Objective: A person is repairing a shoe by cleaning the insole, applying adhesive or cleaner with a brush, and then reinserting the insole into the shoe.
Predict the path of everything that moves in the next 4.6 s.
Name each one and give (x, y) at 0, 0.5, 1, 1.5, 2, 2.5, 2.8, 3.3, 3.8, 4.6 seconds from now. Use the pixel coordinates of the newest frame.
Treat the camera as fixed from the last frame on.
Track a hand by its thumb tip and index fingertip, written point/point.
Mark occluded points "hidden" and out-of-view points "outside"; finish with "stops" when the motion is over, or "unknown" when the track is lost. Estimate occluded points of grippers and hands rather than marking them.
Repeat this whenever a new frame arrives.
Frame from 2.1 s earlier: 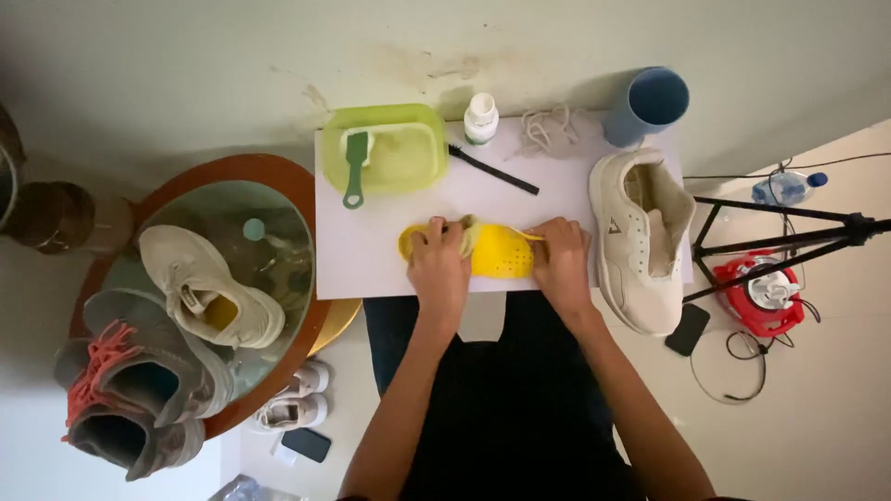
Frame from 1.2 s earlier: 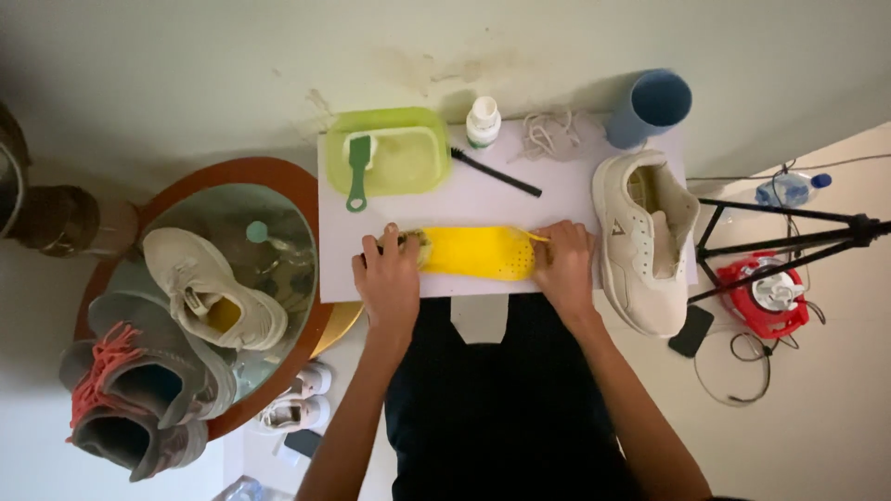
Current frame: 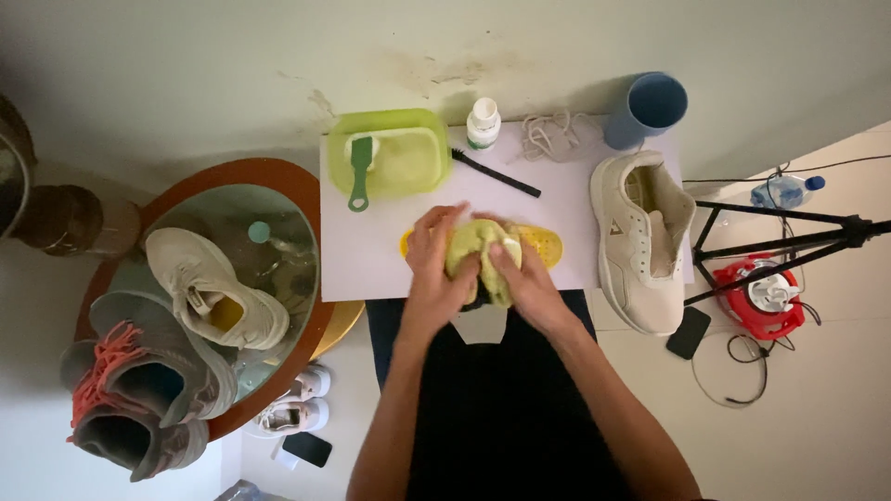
yellow insole: (483, 246) (482, 249) (480, 252) (478, 250) (481, 247) (479, 233) (438, 208) (404, 202) (418, 204) (470, 235)
yellow-green cloth with black trim: (482, 255) (468, 247) (519, 244) (541, 232) (552, 231) (553, 231) (501, 231) (434, 262) (509, 235) (488, 249)
left hand: (473, 251)/(467, 212) (437, 253)/(449, 220) (440, 251)/(448, 226) (442, 252)/(447, 225) (473, 265)/(464, 242) (431, 240)/(435, 242) (399, 235)/(408, 235) (371, 233)/(379, 225) (387, 232)/(404, 226) (461, 219)/(470, 220)
right hand: (489, 237)/(479, 209) (465, 249)/(451, 237) (515, 243)/(508, 235) (537, 232)/(539, 221) (557, 226)/(554, 214) (559, 221)/(562, 208) (493, 235)/(495, 222) (410, 282)/(407, 277) (507, 247)/(492, 249) (487, 263)/(472, 242)

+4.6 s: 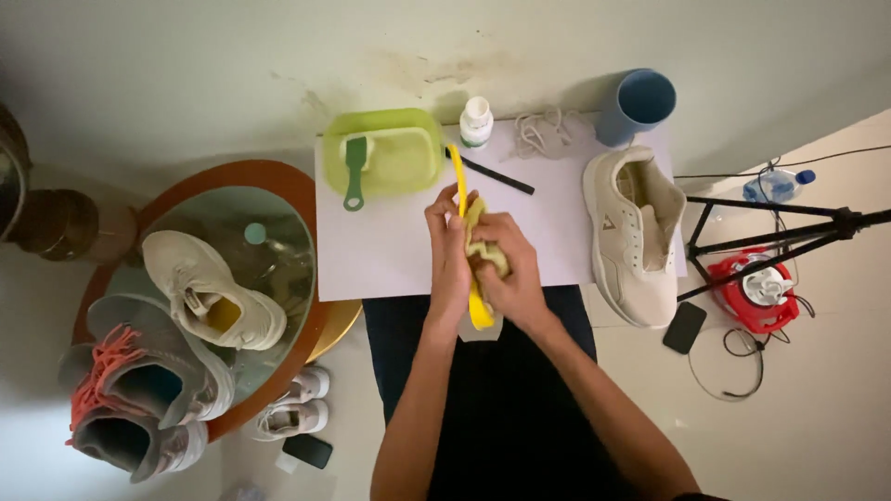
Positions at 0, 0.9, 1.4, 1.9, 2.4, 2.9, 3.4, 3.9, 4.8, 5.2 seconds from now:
yellow insole: (465, 230) (434, 220) (470, 224) (497, 214) (454, 221) (472, 234) (450, 218) (501, 200) (571, 163) (579, 185)
yellow-green cloth with black trim: (483, 244) (504, 259) (530, 210) (532, 182) (554, 193) (546, 195) (536, 220) (514, 252) (421, 248) (425, 245)
left hand: (455, 215)/(465, 215) (395, 192)/(399, 181) (468, 214)/(456, 201) (502, 218)/(510, 171) (479, 218)/(474, 180) (492, 222)/(481, 184) (466, 201)/(451, 156) (460, 209)/(442, 165) (410, 274)/(416, 257) (408, 267)/(416, 242)
right hand: (482, 258)/(467, 237) (502, 266)/(505, 258) (543, 209)/(547, 194) (533, 171)/(527, 162) (576, 163)/(573, 158) (557, 164)/(548, 166) (500, 217)/(495, 197) (536, 183)/(523, 196) (593, 184)/(605, 169) (613, 194)/(626, 185)

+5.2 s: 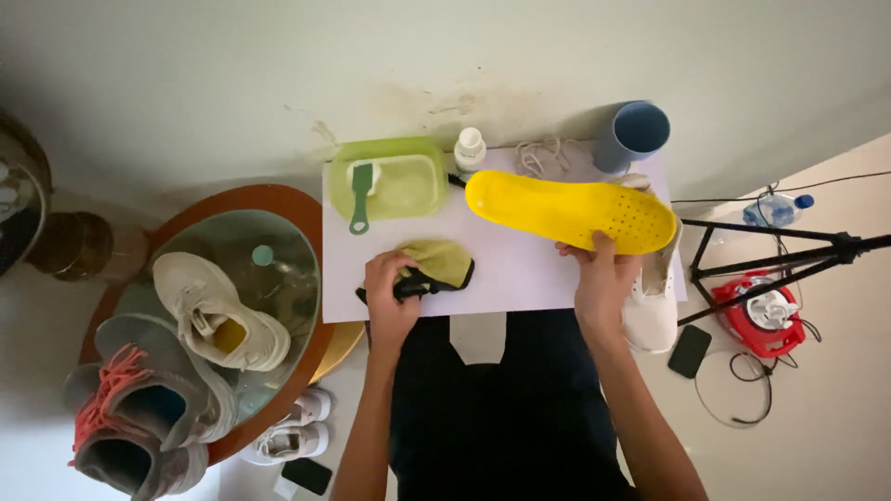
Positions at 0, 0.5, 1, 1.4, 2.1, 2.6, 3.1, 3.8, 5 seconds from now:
yellow insole: (571, 212) (522, 265) (538, 274) (536, 276) (543, 276) (528, 295) (495, 288) (491, 276) (491, 264)
yellow-green cloth with black trim: (423, 270) (462, 277) (469, 283) (470, 280) (470, 280) (450, 286) (455, 283) (454, 287) (431, 260)
left hand: (407, 291)/(414, 267) (454, 271)/(430, 220) (455, 250)/(457, 268) (451, 246)/(463, 265) (451, 248)/(462, 243) (423, 263)/(430, 235) (460, 259)/(456, 231) (458, 247)/(465, 245) (411, 242)/(414, 228)
right hand: (604, 220)/(616, 211) (546, 273)/(543, 266) (503, 284)/(510, 259) (510, 274)/(509, 253) (514, 275)/(516, 256) (507, 278)/(509, 247) (474, 296)/(478, 242) (479, 258)/(481, 266) (470, 282)/(465, 272)

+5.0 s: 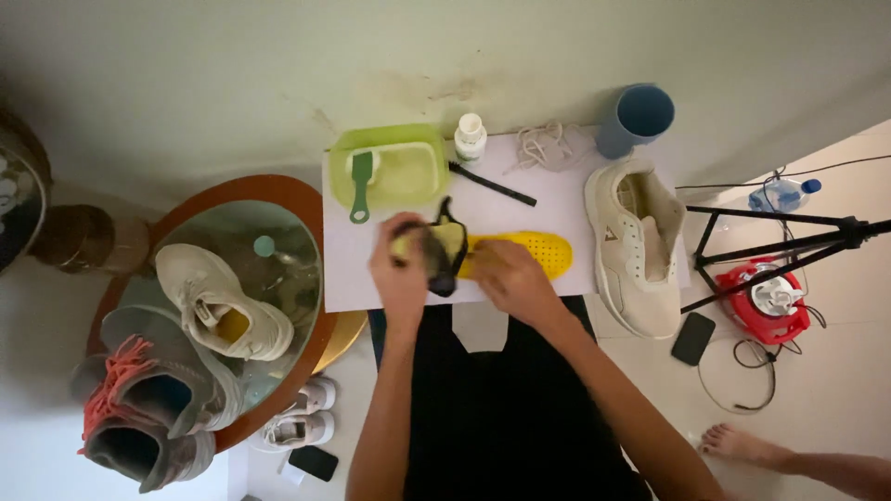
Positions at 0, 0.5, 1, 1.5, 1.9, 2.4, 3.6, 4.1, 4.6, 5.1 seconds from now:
yellow-green cloth with black trim: (434, 249) (455, 252) (468, 261) (434, 265) (446, 265) (473, 266) (429, 262) (429, 262) (439, 258) (440, 258)
left hand: (415, 232)/(417, 218) (480, 266)/(471, 230) (479, 282)/(487, 253) (451, 272)/(434, 252) (465, 269)/(448, 249) (492, 276)/(478, 250) (438, 258)/(426, 237) (439, 259)/(427, 238) (461, 266)/(442, 239) (463, 269)/(443, 239)
right hand: (473, 273)/(469, 262) (492, 267)/(491, 226) (518, 267)/(502, 221) (513, 259)/(492, 235) (509, 270)/(479, 250) (507, 267)/(492, 247) stops

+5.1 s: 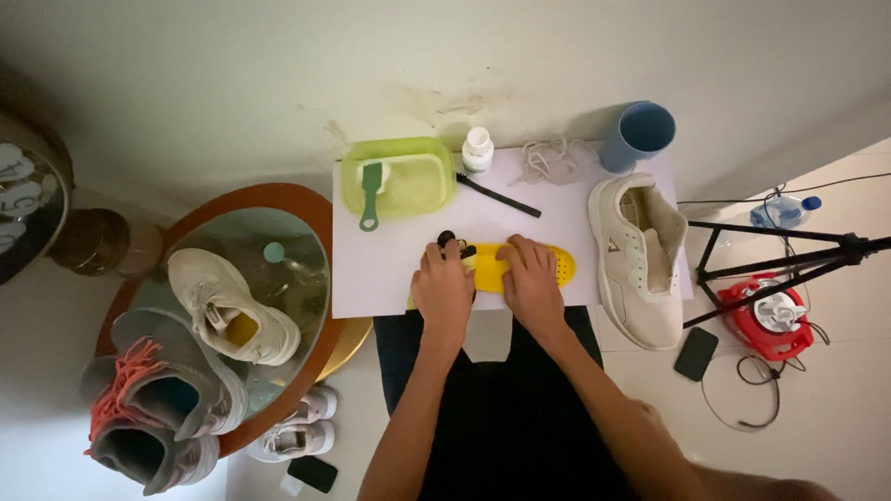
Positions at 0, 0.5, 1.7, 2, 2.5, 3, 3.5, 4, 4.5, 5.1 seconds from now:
yellow-green cloth with black trim: (448, 263) (450, 262) (484, 266) (422, 272) (462, 269) (515, 263) (476, 265) (476, 263) (462, 264) (449, 266)
left hand: (470, 274)/(452, 245) (470, 275)/(452, 245) (499, 289)/(491, 256) (439, 286)/(437, 255) (484, 280)/(468, 252) (526, 273)/(531, 241) (487, 276)/(492, 246) (490, 275)/(491, 247) (475, 272)/(472, 245) (461, 273)/(453, 245)
right hand: (510, 270)/(499, 260) (510, 271)/(500, 258) (515, 275)/(502, 253) (513, 271)/(502, 256) (516, 274)/(526, 240) (546, 294)/(551, 221) (537, 277)/(554, 225) (532, 277)/(549, 224) (525, 275)/(526, 226) (524, 274)/(520, 236)

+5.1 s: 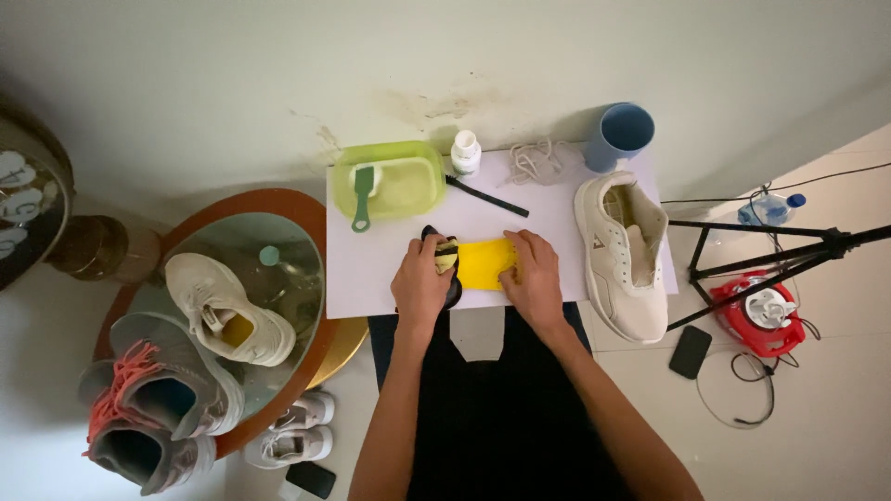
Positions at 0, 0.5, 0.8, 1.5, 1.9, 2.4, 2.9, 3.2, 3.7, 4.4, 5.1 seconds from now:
yellow insole: (479, 264) (479, 264) (479, 265) (471, 264) (498, 262) (472, 264) (474, 272) (473, 267) (474, 261) (467, 272) (477, 242)
yellow-green cloth with black trim: (439, 264) (439, 263) (438, 265) (417, 266) (478, 264) (416, 266) (513, 190) (567, 202) (558, 206) stops
left hand: (450, 271)/(442, 244) (450, 270)/(442, 244) (450, 270)/(441, 243) (425, 273)/(431, 252) (492, 273)/(481, 246) (426, 258)/(415, 234) (525, 169)/(510, 145) (583, 171)/(562, 159) (462, 270)/(460, 235) (433, 287)/(442, 280) (438, 259)/(438, 248)
right hand: (511, 271)/(507, 234) (512, 271)/(506, 235) (514, 270)/(506, 237) (526, 277)/(511, 228) (524, 276)/(514, 224) (507, 270)/(507, 240) (522, 273)/(517, 253) (521, 267)/(508, 249) (513, 268)/(505, 235) (512, 280)/(499, 283) (608, 230)/(611, 209)

